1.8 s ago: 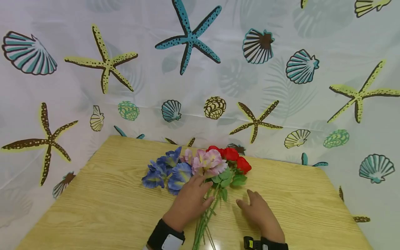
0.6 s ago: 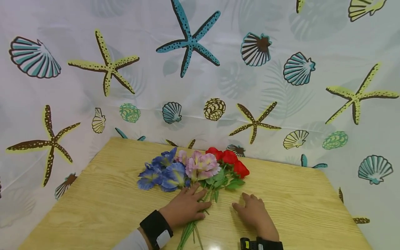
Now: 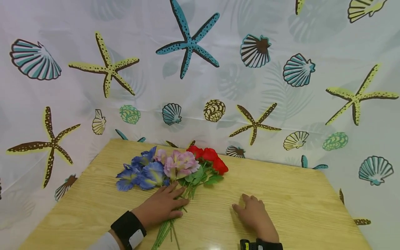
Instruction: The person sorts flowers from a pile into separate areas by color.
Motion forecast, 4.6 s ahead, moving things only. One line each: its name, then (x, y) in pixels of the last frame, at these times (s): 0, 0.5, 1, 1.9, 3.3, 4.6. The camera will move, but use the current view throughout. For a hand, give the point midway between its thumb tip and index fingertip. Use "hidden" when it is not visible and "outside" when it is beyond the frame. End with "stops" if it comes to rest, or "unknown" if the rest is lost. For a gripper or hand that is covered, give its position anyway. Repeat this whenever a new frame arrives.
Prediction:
red rose: (212, 178) (190, 172) (173, 168) (173, 167) (198, 149) (228, 156)
red rose: (195, 153) (173, 150) (157, 148) (154, 145) stops
red rose: (202, 171) (181, 165) (165, 161) (161, 165) stops
blue flower: (152, 176) (129, 173) (111, 172) stops
pink flower: (182, 165) (160, 161) (143, 157) stops
blue flower: (128, 178) (104, 176) (84, 175) stops
blue flower: (144, 158) (122, 156) (104, 154) stops
pink flower: (162, 158) (141, 154) (123, 151) stops
left hand: (188, 203) (167, 198) (150, 194) (152, 198) (195, 182) (215, 196)

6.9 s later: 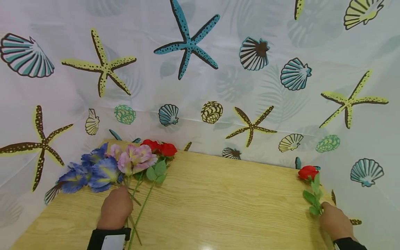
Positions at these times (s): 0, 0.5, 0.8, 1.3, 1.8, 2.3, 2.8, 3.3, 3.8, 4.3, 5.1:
blue flower: (105, 174) (108, 170) (114, 160) (146, 145) (189, 147) (206, 149) (219, 157) (226, 158) (240, 160) (266, 163) (282, 175)
left hand: (130, 191) (129, 190) (128, 183) (150, 178) (188, 180) (201, 188) (208, 196) (210, 197) (198, 192) (160, 180) (140, 189)

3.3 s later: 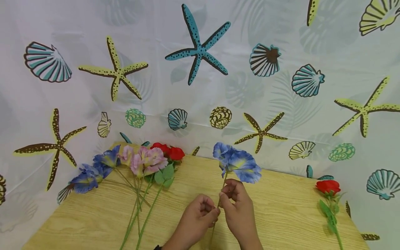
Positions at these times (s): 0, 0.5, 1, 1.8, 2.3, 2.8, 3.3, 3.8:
blue flower: (235, 164) (249, 166) (277, 171) (293, 183) (287, 185) stops
pink flower: (151, 160) (151, 160) (151, 160) (151, 160) (153, 154) (154, 148) (177, 141) (203, 145)
left hand: (218, 203) (206, 198) (168, 184) (148, 192) unknown
right hand: (222, 183) (239, 184) (269, 187) (291, 198) (290, 199) (289, 200) (288, 198) (268, 192)

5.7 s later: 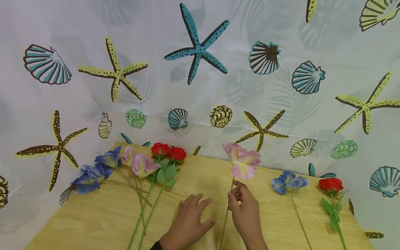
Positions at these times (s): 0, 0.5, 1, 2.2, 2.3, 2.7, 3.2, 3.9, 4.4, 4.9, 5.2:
red rose: (157, 166) (157, 166) (157, 166) (157, 166) (157, 166) (157, 166) (161, 164) (167, 161) (185, 159) (205, 161) (216, 163)
pink flower: (241, 162) (245, 161) (258, 165) (256, 174) stops
left hand: (214, 206) (199, 195) (177, 189) (148, 191) (146, 192) (146, 199) unknown
right hand: (230, 183) (236, 184) (252, 187) (258, 191) (259, 192) (266, 193) (273, 191) (267, 191) (251, 187) (233, 191) (223, 191)

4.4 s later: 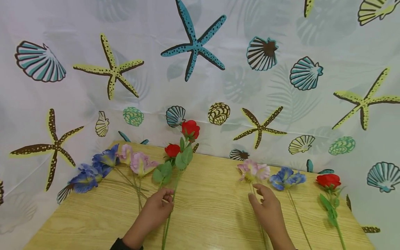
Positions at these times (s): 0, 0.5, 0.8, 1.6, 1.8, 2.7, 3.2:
red rose: (183, 157) (202, 159) (214, 161) (218, 161) (220, 162) (230, 162) (236, 163)
left hand: (177, 194) (194, 200) (203, 205) (211, 212) (212, 212) (175, 188) (171, 190)
right hand: (249, 185) (231, 188) (221, 189) (213, 187) (214, 187) (223, 185) (231, 184)

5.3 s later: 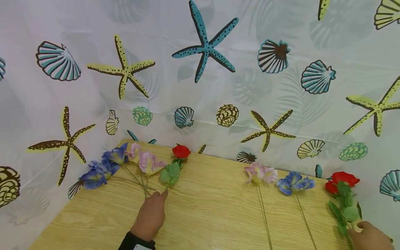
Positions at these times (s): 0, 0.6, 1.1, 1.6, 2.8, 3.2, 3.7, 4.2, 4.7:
red rose: (172, 173) (176, 175) (189, 172) (197, 159) (226, 165) (229, 165) (233, 166) (238, 166) (240, 168)
left hand: (166, 196) (167, 198) (176, 198) (188, 194) (218, 209) (219, 210) (220, 211) (213, 202) (200, 197)

